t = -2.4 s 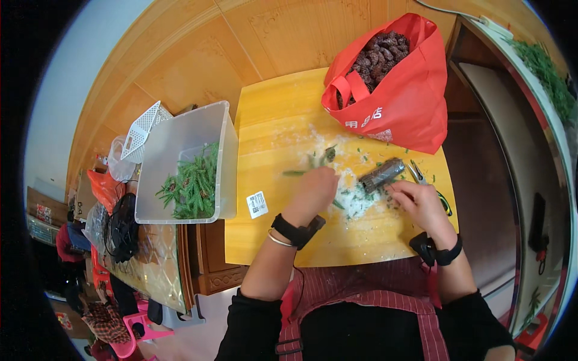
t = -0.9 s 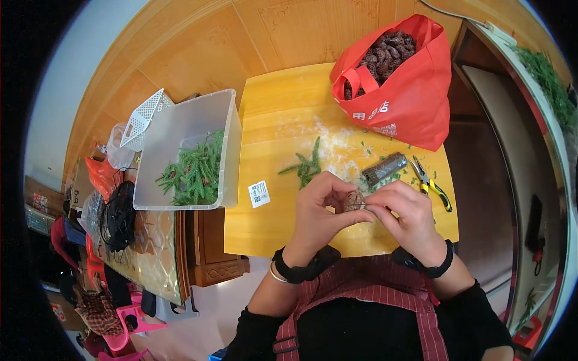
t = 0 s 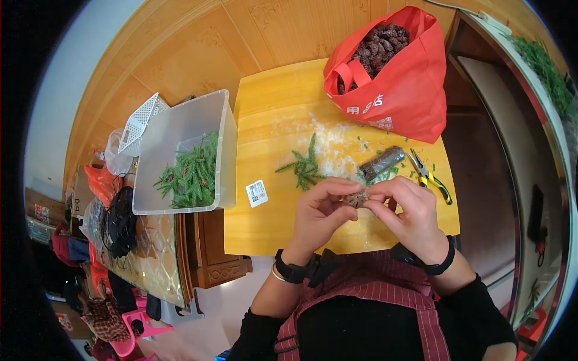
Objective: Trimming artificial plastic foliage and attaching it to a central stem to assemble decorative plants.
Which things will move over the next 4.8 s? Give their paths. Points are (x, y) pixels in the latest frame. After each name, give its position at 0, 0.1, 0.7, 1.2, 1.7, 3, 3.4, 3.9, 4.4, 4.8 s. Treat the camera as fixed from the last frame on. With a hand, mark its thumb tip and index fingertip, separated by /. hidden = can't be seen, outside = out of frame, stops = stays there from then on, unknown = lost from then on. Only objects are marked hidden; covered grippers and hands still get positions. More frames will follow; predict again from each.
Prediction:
small brown pine cone: (356, 199) (356, 202) (351, 215) (354, 224) (356, 216) (365, 222) (364, 221) (361, 212) (355, 202) (352, 196)
yellow and black pliers: (427, 177) (427, 177) (427, 177) (427, 177) (427, 177) (427, 177) (427, 177) (427, 177) (425, 178) (440, 182)
thin brown wire: hidden hidden hidden hidden hidden (374, 209) (371, 212) (371, 205) (356, 189) (346, 182)
left hand: (354, 210)/(356, 189) (349, 204)/(354, 191) (338, 204)/(351, 205) (353, 212)/(355, 214) (354, 217)/(356, 211) (358, 217)/(364, 213) (358, 219)/(363, 212) (367, 219)/(366, 204) (351, 208)/(352, 191) (337, 189)/(344, 183)
right hand: (371, 202)/(374, 193) (370, 203)/(373, 194) (373, 209)/(368, 198) (379, 220)/(350, 200) (379, 213)/(377, 202) (374, 214)/(371, 203) (371, 216)/(375, 212) (374, 211)/(377, 203) (431, 204)/(435, 176) (449, 204)/(447, 207)

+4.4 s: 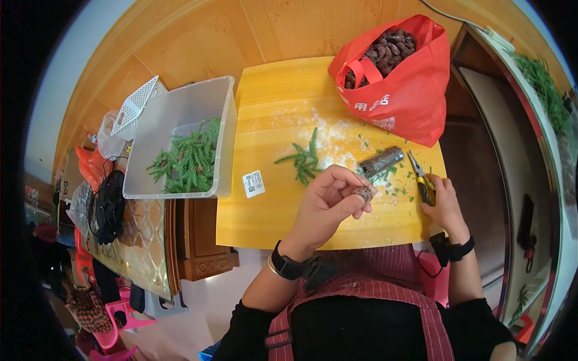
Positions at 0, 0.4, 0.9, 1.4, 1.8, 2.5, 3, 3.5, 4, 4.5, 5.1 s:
small brown pine cone: (362, 194) (359, 188) (357, 197) (361, 199) (361, 199) (364, 184) (364, 181) (359, 176) (360, 178) (389, 195) (393, 203)
yellow and black pliers: (422, 180) (439, 183) (406, 201) (409, 204) (409, 206) (406, 202) (404, 201) (420, 199) (429, 185) stops
thin brown wire: (364, 181) (354, 174) (370, 178) (384, 183) (382, 185) (369, 164) (366, 157) (359, 155) (355, 159) (381, 189) (395, 186)
left hand: (358, 200)/(359, 183) (345, 180)/(352, 174) (346, 183)/(349, 185) (351, 182)/(353, 186) (352, 185)/(356, 187) (350, 180)/(356, 172) (355, 187)/(355, 172) (356, 186)/(352, 171) (356, 187)/(359, 170) (365, 191)/(367, 191) (307, 173)/(302, 166)
right hand: (426, 206)/(431, 179) (446, 205)/(443, 208) (416, 231)/(422, 219) (416, 231)/(422, 219) (416, 229)/(420, 221) (414, 224)/(422, 223) (414, 223)/(413, 220) (430, 229)/(419, 219) (433, 207)/(439, 203) (392, 195)/(382, 186) (394, 202)/(384, 195)

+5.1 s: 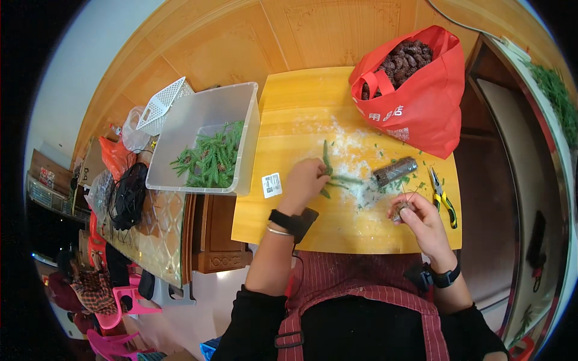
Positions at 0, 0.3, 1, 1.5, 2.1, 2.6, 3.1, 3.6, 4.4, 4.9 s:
small brown pine cone: (402, 210) (396, 197) (379, 201) (389, 204) (394, 196) (395, 198) (400, 221) (386, 208) (395, 215) (389, 218)
green artificial pine sprig: (326, 173) (342, 183) (355, 190) (358, 192) (363, 185) (355, 191) (354, 192) (354, 202) (366, 186) (374, 186)
thin brown wire: (405, 194) (401, 187) (398, 188) (397, 189) hidden hidden hidden hidden (411, 205) (398, 205)
left hand: (324, 178)/(320, 171) (337, 187)/(338, 182) (362, 204)/(359, 179) (353, 189)/(353, 176) (363, 212)/(329, 161) (360, 209)/(354, 179) (359, 205)/(348, 176) (356, 199)/(358, 182) (364, 194)/(359, 179) (363, 199)/(361, 184)
right hand: (403, 210)/(394, 202) (395, 195)/(386, 190) (379, 204)/(372, 194) (397, 200)/(382, 195) (405, 188)/(391, 184) (407, 182)/(390, 189) (398, 225)/(394, 214) (381, 217)/(384, 201) (392, 220)/(388, 208) (387, 222)/(385, 210)

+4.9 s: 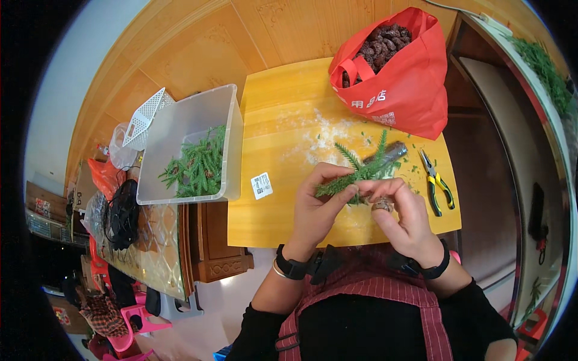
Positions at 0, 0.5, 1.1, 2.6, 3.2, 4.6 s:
small brown pine cone: (382, 207) (375, 205) (379, 199) (372, 196) (370, 194) (361, 189)
thin brown wire: (389, 192) (379, 185) (386, 186) hidden hidden (345, 166)
left hand: (353, 190)/(348, 174) (358, 187)/(351, 163) (346, 177)/(348, 169) (346, 190)/(345, 179) (348, 187)/(347, 177) (354, 190)/(340, 172)
right hand: (380, 210)/(376, 198) (371, 210)/(372, 201) (380, 205)/(374, 186) (375, 204)/(375, 189) (374, 202)/(376, 187) (364, 200)/(372, 183)

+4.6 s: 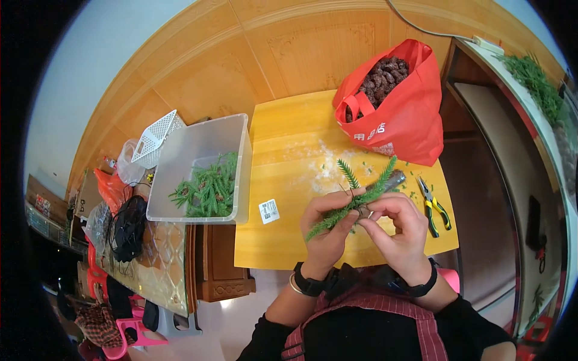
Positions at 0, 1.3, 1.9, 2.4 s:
small brown pine cone: (363, 212) hidden hidden (363, 226)
green artificial pine sprig: (355, 202) (352, 237) (367, 226) (360, 222)
thin brown wire: (349, 192) (372, 216) (372, 202) (370, 206)
left hand: (356, 213)/(344, 197) (366, 240)/(364, 226) (367, 228)/(373, 219) (358, 224)/(344, 207)
right hand: (365, 222)/(373, 207) (373, 230)/(359, 187) (371, 210)/(386, 181) (425, 225)/(432, 198)

